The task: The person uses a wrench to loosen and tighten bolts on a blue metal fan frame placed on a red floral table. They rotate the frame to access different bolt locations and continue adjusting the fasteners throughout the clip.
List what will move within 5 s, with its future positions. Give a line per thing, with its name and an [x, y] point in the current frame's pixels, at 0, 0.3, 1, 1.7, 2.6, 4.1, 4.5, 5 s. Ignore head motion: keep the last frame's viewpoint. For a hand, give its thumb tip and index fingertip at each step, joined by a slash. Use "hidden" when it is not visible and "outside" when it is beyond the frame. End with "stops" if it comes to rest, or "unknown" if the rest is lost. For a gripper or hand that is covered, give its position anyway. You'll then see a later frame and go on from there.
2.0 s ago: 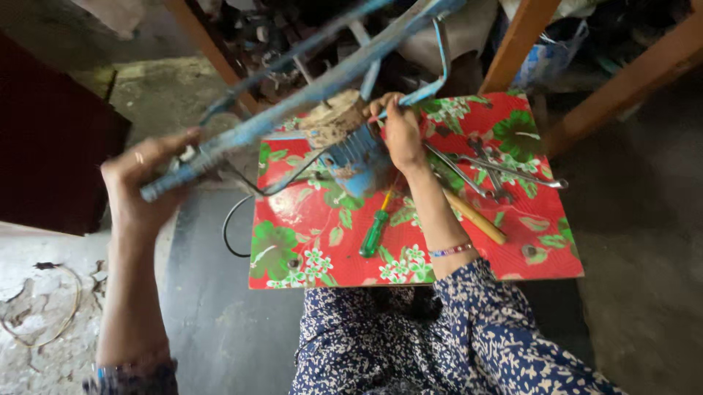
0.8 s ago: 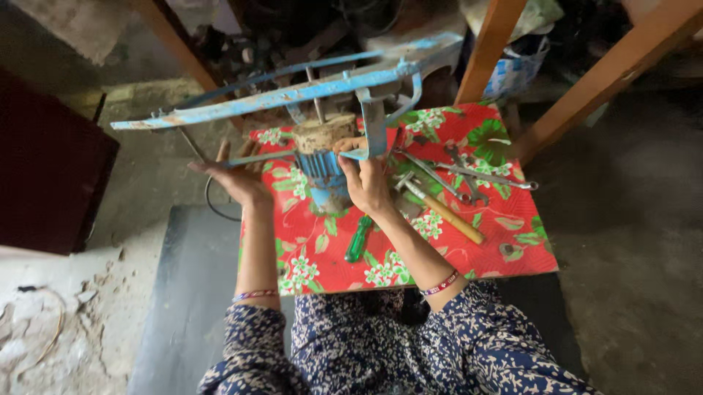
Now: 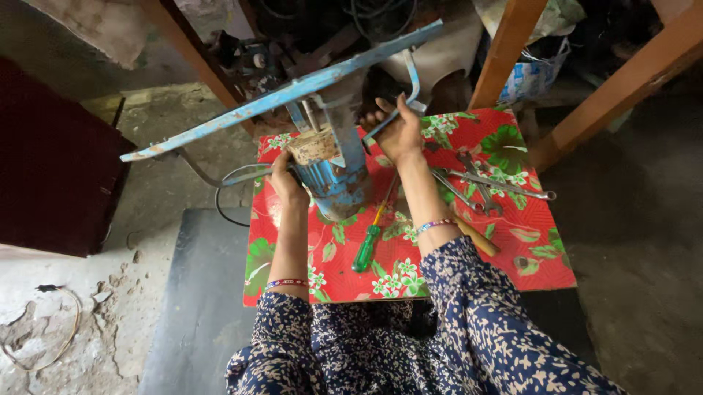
blue metal fan frame with motor: [313, 126] [323, 150] [341, 144] [317, 130] [311, 117] [315, 117] [318, 117] [314, 109]
left hand: [281, 152]/[287, 150] [263, 161]/[288, 155] [293, 128]/[312, 129] [305, 121]/[322, 122] [357, 185]/[321, 124] [355, 185]/[330, 133] [365, 183]/[334, 131] [361, 160]/[335, 130]
right hand: [401, 100]/[384, 110] [407, 114]/[400, 130] [404, 173]/[410, 182] [348, 143]/[362, 159] [346, 143]/[355, 156] [356, 134]/[370, 152] [366, 139]/[375, 156] [351, 144]/[364, 157]

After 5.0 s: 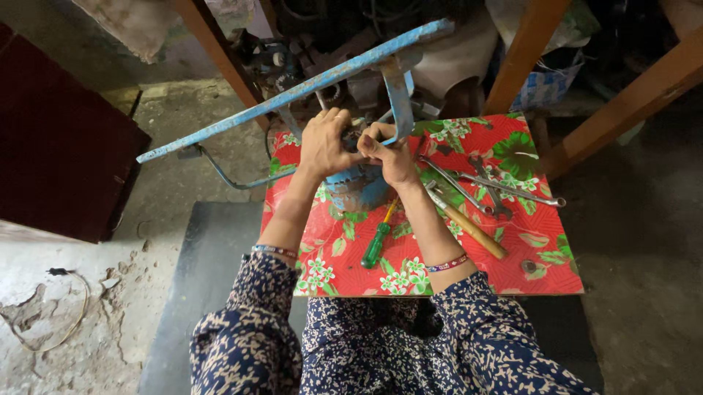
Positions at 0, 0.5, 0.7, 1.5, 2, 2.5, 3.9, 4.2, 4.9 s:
small metal wrench: [479, 168] [479, 168] [479, 168] [479, 168] [478, 161] [396, 166] [385, 155] stops
left hand: [372, 157]/[349, 126] [373, 152]/[364, 117] [375, 152]/[365, 115] [370, 156]/[361, 113] [376, 155]/[370, 113] [377, 156]/[369, 116] [383, 156]/[367, 117] [387, 158]/[367, 117] [389, 161]/[365, 116]
right hand: [363, 139]/[376, 153] [365, 143]/[378, 151] [363, 142]/[377, 150] [506, 184]/[509, 178] [487, 167]/[485, 155] [402, 166]/[400, 163] [371, 162]/[378, 159] stops

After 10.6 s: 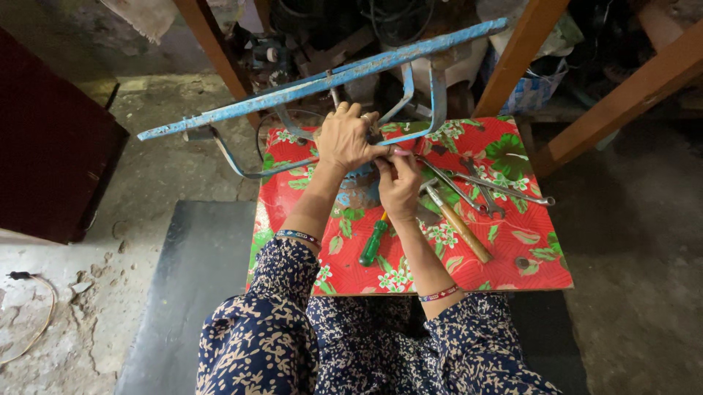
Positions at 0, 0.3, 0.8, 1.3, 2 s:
left hand: [396, 156]/[376, 113] [396, 156]/[375, 113] [396, 155]/[375, 113] [400, 155]/[376, 112] [394, 151]/[382, 127]

